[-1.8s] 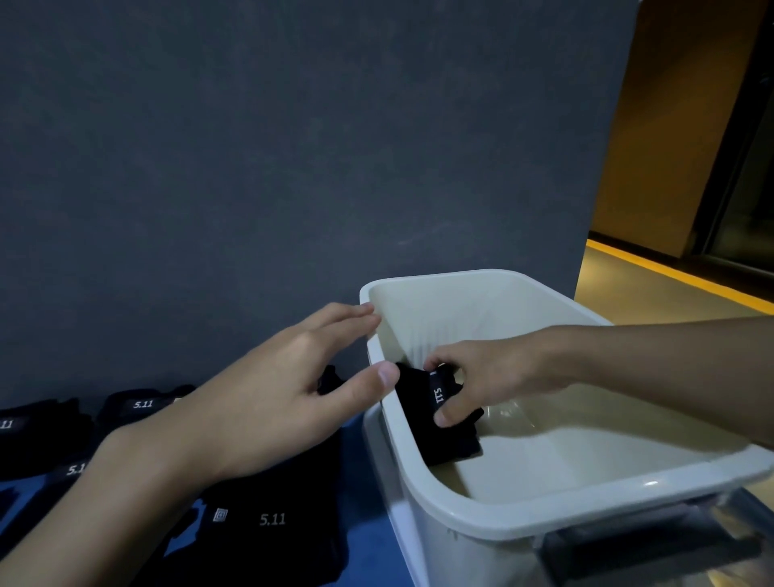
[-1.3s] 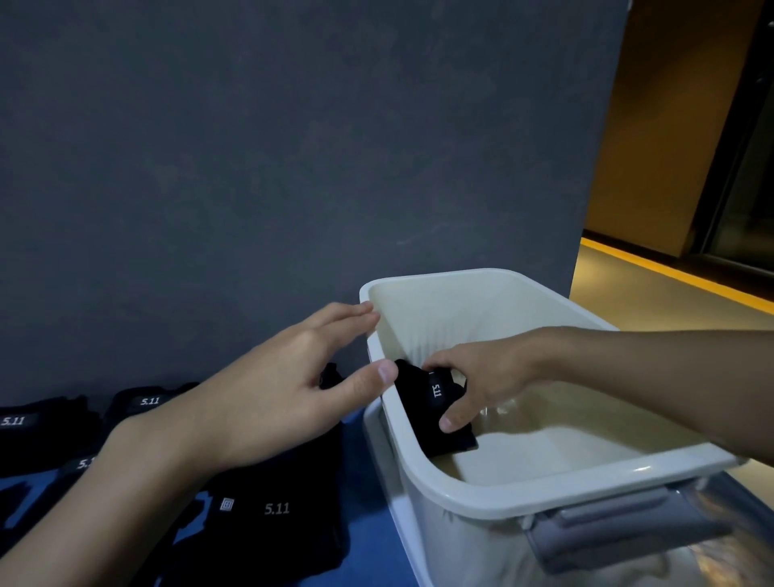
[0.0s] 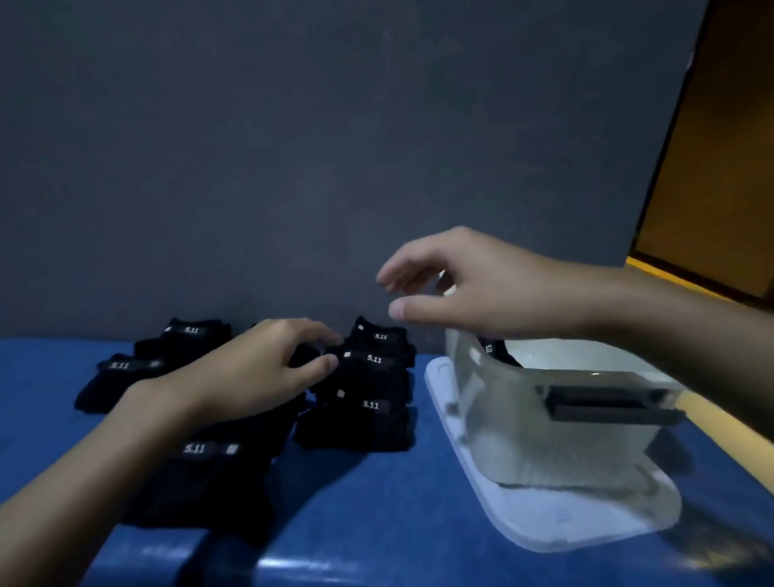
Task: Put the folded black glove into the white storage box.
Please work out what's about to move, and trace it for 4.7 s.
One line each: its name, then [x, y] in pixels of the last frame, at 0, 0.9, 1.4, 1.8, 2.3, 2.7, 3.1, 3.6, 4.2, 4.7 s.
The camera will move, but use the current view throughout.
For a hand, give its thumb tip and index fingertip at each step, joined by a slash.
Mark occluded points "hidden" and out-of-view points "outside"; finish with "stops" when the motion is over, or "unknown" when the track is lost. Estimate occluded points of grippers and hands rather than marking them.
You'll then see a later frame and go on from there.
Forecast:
folded black 5.11 glove: [357, 424] [361, 441] [357, 442] [351, 406] [356, 306] [480, 264] [535, 283] [537, 323] [533, 364] [535, 363]
left hand: [337, 357]/[346, 344] [331, 412]/[337, 394] [335, 426]/[342, 374] [331, 397]/[323, 334] [342, 286]/[320, 196] [486, 224]/[452, 149] [524, 247]/[496, 205] [471, 291]/[472, 287] stops
right hand: [382, 307]/[373, 287] [346, 422]/[374, 390] [353, 446]/[375, 418] [348, 409]/[375, 386] [361, 332]/[398, 279] [502, 246]/[509, 181] [544, 263]/[532, 233] [541, 298]/[515, 282] [537, 371]/[516, 333] [541, 376]/[522, 328]

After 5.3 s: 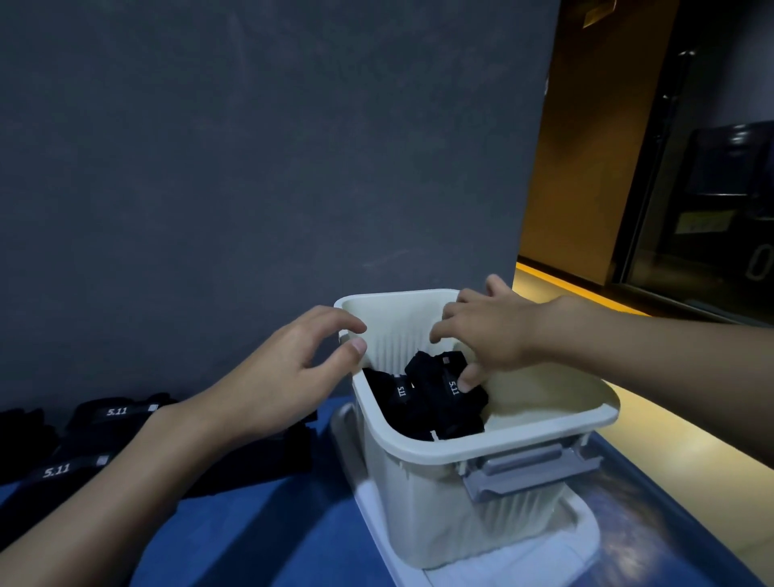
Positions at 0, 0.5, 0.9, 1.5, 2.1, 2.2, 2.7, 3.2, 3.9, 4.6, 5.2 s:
folded black 5.11 glove: outside outside outside outside outside outside outside [295, 316] [355, 251] [403, 327] [434, 296]
left hand: [361, 335]/[371, 329] [164, 427]/[186, 418] outside outside outside outside outside [264, 229]/[235, 135] [312, 218]/[275, 153] [400, 299]/[390, 339] [424, 268]/[409, 305]
right hand: [448, 382]/[426, 332] [272, 350]/[260, 308] outside/[26, 569] outside outside outside [12, 522]/[40, 394] [299, 321]/[317, 222] [408, 278]/[393, 248] [433, 295]/[424, 221] [449, 296]/[436, 235]

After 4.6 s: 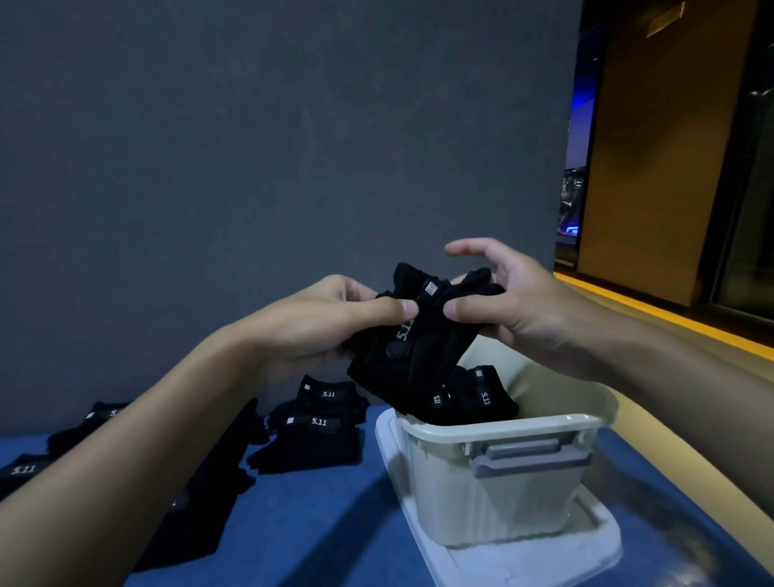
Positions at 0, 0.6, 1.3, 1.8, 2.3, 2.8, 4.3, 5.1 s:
folded black 5.11 glove: [417, 336] [448, 313] [451, 393] [445, 417] [447, 421] [439, 420] stops
left hand: [414, 316]/[408, 345] [442, 292]/[434, 322] [403, 362]/[410, 351] [402, 369]/[414, 352] [400, 371]/[412, 356] [398, 372]/[412, 356] [387, 365]/[402, 350] [162, 444]/[170, 426]
right hand: [444, 314]/[440, 256] [459, 314]/[454, 266] [451, 421]/[433, 374] [457, 461]/[430, 413] [458, 459]/[427, 413] [441, 463]/[426, 405] [438, 414]/[427, 349] [206, 443]/[217, 411]

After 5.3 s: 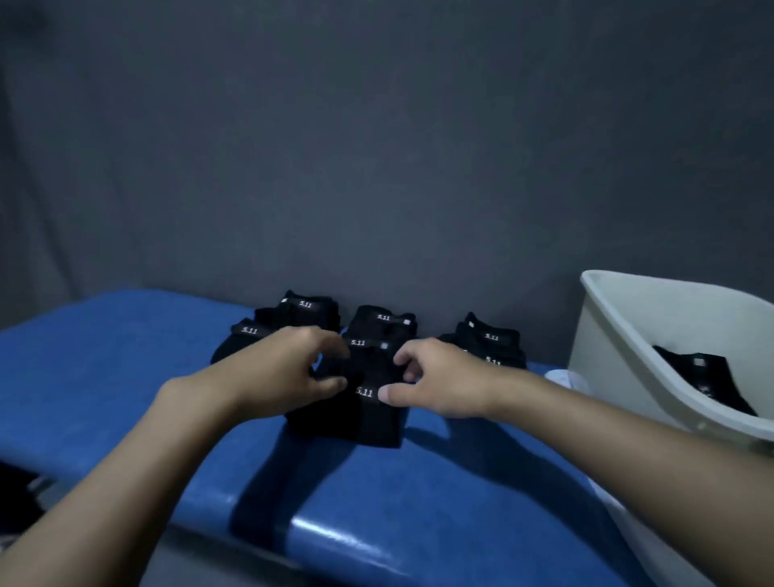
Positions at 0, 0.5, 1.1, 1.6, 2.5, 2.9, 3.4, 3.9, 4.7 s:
folded black 5.11 glove: [351, 409] [344, 427] [349, 437] [445, 337] outside outside outside [760, 443] [756, 447]
left hand: [345, 379]/[352, 362] [337, 411]/[342, 370] [344, 417]/[346, 388] [440, 301]/[457, 272] outside [721, 305]/[705, 287] [671, 315]/[665, 311] [659, 315]/[655, 317] [650, 319]/[645, 309]
right hand: [372, 392]/[387, 366] [356, 419]/[385, 402] [367, 441]/[375, 388] [450, 330]/[446, 285] outside outside [756, 437]/[746, 404] [748, 455]/[737, 416] [751, 451]/[731, 390]

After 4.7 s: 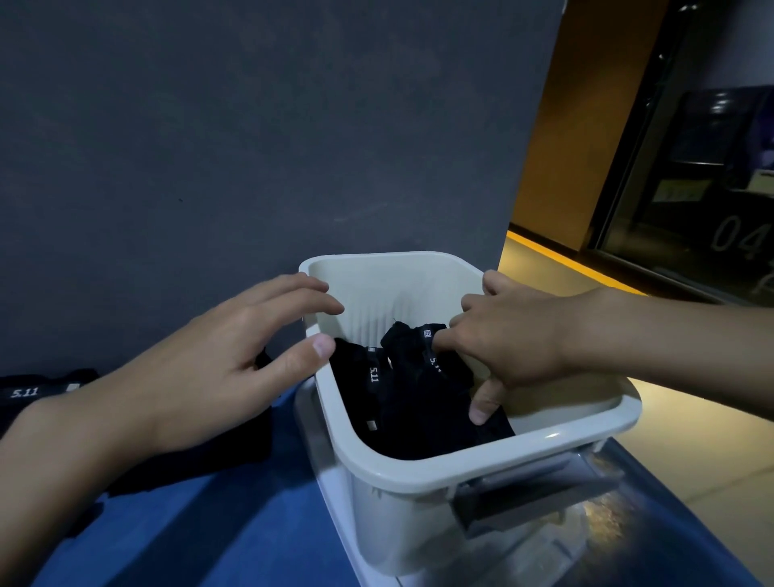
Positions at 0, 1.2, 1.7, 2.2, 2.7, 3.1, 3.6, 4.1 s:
folded black 5.11 glove: [206, 450] [206, 450] [191, 446] [161, 486] [168, 486] [54, 409] outside [371, 255]
left hand: [323, 335]/[346, 307] [20, 466]/[44, 443] [87, 490]/[106, 444] [118, 489]/[131, 438] [119, 474]/[129, 424] [31, 370]/outside [12, 301]/outside [311, 209]/[263, 158]
right hand: [466, 424]/[452, 357] [60, 464]/[108, 394] [139, 457]/[187, 397] [145, 468]/[195, 434] [145, 477]/[195, 413] [76, 391]/[137, 331] [101, 350]/[171, 242] [379, 242]/[390, 170]

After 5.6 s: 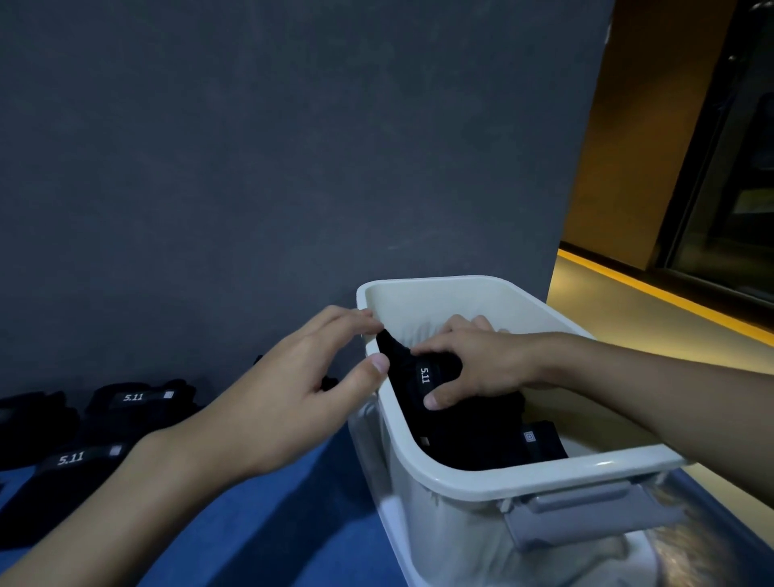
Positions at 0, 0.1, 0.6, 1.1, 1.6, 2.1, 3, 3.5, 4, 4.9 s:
folded black 5.11 glove: [438, 385] [439, 384] [438, 382] [423, 378] stops
folded black 5.11 glove: [63, 487] [63, 487] [63, 487] [63, 487] [63, 487] [71, 495] [92, 535] [95, 459] [100, 324] [495, 316]
left hand: [379, 356]/[393, 323] [380, 355]/[394, 323] [386, 353]/[393, 321] [272, 328]/[292, 314] [26, 462]/[49, 439] [8, 544]/[36, 485] [62, 530]/[66, 474] [68, 444]/[49, 400] [102, 281]/[74, 203] [408, 301]/[407, 283]
right hand: [418, 398]/[405, 343] [418, 399]/[405, 345] [417, 395]/[408, 340] [394, 336]/[389, 301] [34, 436]/[59, 400] [77, 505]/[142, 439] [100, 534]/[131, 500] [119, 454]/[150, 428] [112, 337]/[178, 243] [497, 296]/[487, 252]

